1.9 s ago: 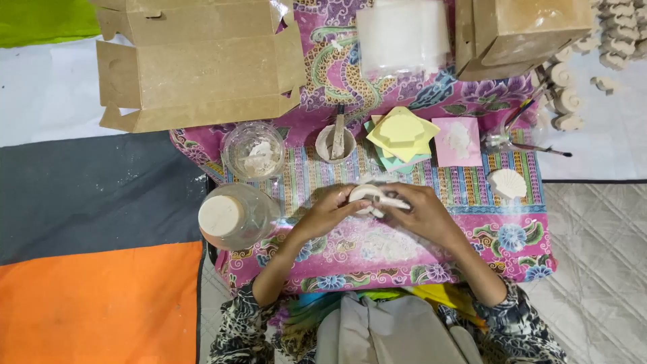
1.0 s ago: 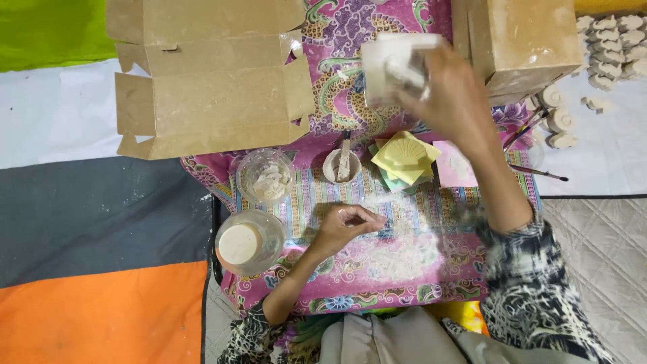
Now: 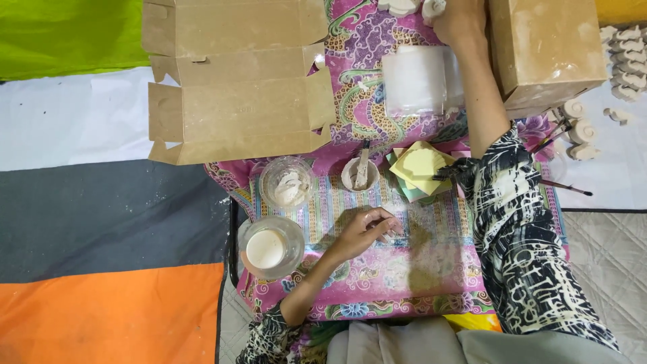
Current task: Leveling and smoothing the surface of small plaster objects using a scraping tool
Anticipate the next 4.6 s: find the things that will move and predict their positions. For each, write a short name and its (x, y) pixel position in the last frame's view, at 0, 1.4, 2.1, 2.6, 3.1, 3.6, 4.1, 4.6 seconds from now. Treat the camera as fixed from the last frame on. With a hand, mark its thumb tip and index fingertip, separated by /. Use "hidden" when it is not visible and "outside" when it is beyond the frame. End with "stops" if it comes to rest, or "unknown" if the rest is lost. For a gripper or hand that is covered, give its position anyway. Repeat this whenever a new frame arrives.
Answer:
fish-shaped plaster piece: hidden hidden hidden (377, 155) (394, 227) (392, 228) (386, 227) (392, 229)
white-handled scraping tool: hidden hidden hidden (404, 133) (415, 214) (422, 227) (422, 229) (416, 226)
left hand: (392, 222)/(398, 226) (389, 228)/(387, 228) (389, 227)/(389, 226) (401, 244)/(397, 233) (405, 245)/(397, 221) (397, 238)/(394, 225) (395, 245)/(388, 225) (399, 247)/(393, 229)

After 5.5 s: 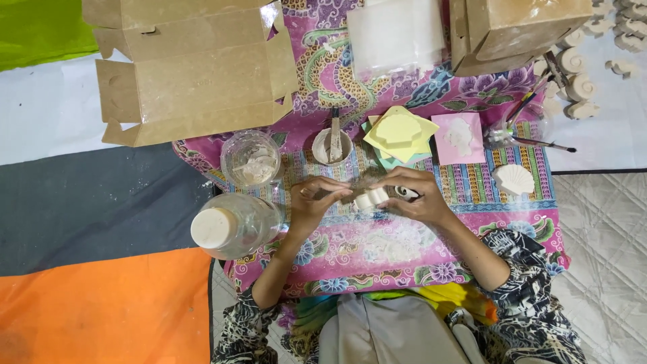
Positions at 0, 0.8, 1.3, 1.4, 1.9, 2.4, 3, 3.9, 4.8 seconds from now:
fish-shaped plaster piece: (370, 199) (356, 192) stops
white-handled scraping tool: (404, 192) (388, 184) (372, 190) (372, 190) (365, 201) (396, 191) (390, 190) (375, 189) (370, 200)
left hand: (352, 194)/(346, 188) (355, 195)/(352, 179) (348, 189)/(350, 175) (348, 188)/(350, 174) (345, 188)/(348, 173) (345, 186)/(350, 170) (354, 191)/(356, 173) (345, 184)/(349, 172) (346, 187)/(350, 172)
right hand: (378, 203)/(372, 185) (387, 194)/(379, 167) (382, 199)/(377, 196) (382, 198)/(378, 194) (376, 200)/(376, 200) (368, 198)/(389, 190) (368, 199)/(382, 192) (383, 192)/(383, 183) (374, 202)/(375, 201)

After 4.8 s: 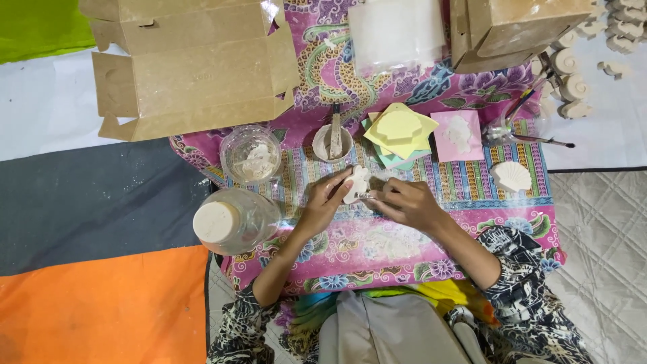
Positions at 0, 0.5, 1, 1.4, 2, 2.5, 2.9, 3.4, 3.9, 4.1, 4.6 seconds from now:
white-handled scraping tool: (370, 196) (374, 185) (371, 193) (375, 185) (375, 188) (382, 182) (378, 187) (365, 201) (375, 187) (369, 197) (372, 192)
right hand: (374, 199)/(375, 197) (376, 193)/(381, 191) (373, 196)/(378, 194) (377, 191)/(381, 190) (377, 195)/(381, 192) (384, 191)/(389, 188) (379, 195)/(385, 195) (370, 204)/(377, 203) stops

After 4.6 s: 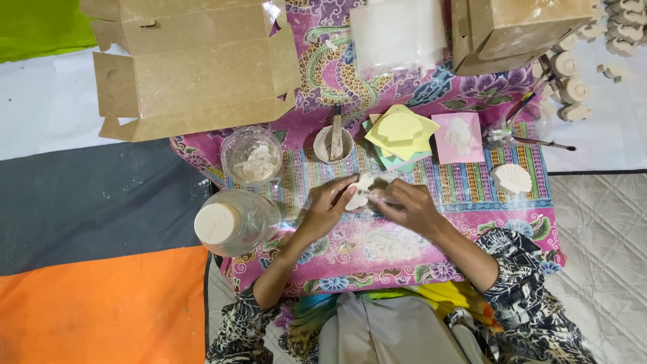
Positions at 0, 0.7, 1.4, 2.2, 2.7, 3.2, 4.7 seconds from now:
fish-shaped plaster piece: (359, 191) (358, 189) (358, 187) (359, 191) (358, 195) (346, 202) (360, 205)
white-handled scraping tool: (372, 193) (368, 202) (369, 200) (392, 185) (400, 186) (402, 190) (383, 201)
left hand: (352, 192)/(358, 180) (349, 194)/(353, 180) (351, 190)/(355, 175) (352, 194)/(356, 180) (352, 199)/(353, 182) (360, 215)/(344, 192) (371, 219)/(355, 190)
right hand: (372, 200)/(379, 200) (374, 203)/(378, 200) (374, 204)/(380, 203) (375, 195)/(388, 181) (374, 193)/(391, 195) (383, 188)/(385, 187) (363, 209)/(364, 183)

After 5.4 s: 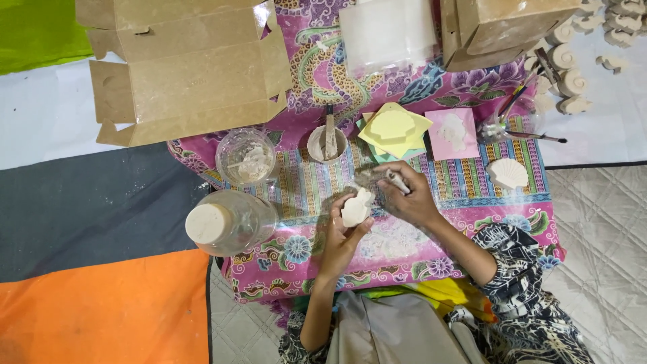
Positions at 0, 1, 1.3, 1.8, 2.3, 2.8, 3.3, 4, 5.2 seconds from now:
white-handled scraping tool: (397, 182) (363, 200) (366, 191) (363, 192) (363, 188) (362, 191) (363, 192) (360, 194) (366, 194)
left hand: (372, 221)/(355, 196) (360, 213)/(338, 185) (359, 211)/(338, 185) (361, 215)/(343, 189) stops
right hand: (379, 186)/(378, 174) (367, 204)/(363, 195) (371, 193)/(371, 192) (368, 195)/(371, 192) (368, 195)/(367, 189) (365, 197)/(369, 196) stops

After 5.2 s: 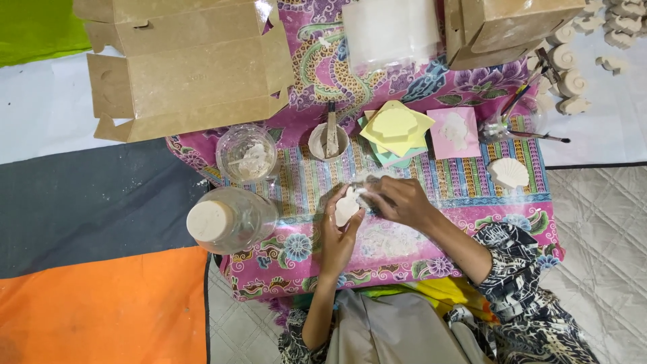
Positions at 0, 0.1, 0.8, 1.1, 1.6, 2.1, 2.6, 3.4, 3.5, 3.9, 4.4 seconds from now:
white-handled scraping tool: (367, 193) (368, 189) (369, 188) (371, 184) (380, 183) (386, 187) (373, 182) (380, 179) (384, 177) (381, 183) (392, 179)
left hand: (361, 213)/(343, 188) (361, 213)/(344, 188) (361, 213)/(343, 189) (363, 215)/(344, 189) (361, 216)/(343, 190) (361, 215)/(342, 190) (364, 216)/(345, 191) (366, 220)/(348, 194) (365, 220)/(348, 194) (364, 219)/(354, 197) (371, 224)/(354, 200)
right hand: (367, 197)/(370, 194) (368, 194)/(370, 189) (371, 191)/(374, 187) (368, 191)/(373, 185) (382, 184)/(378, 188) (369, 200)/(378, 190) (358, 202)/(366, 192) (365, 189)/(371, 182) (368, 189)/(372, 178) (365, 194)/(367, 179) (372, 188)/(380, 189)

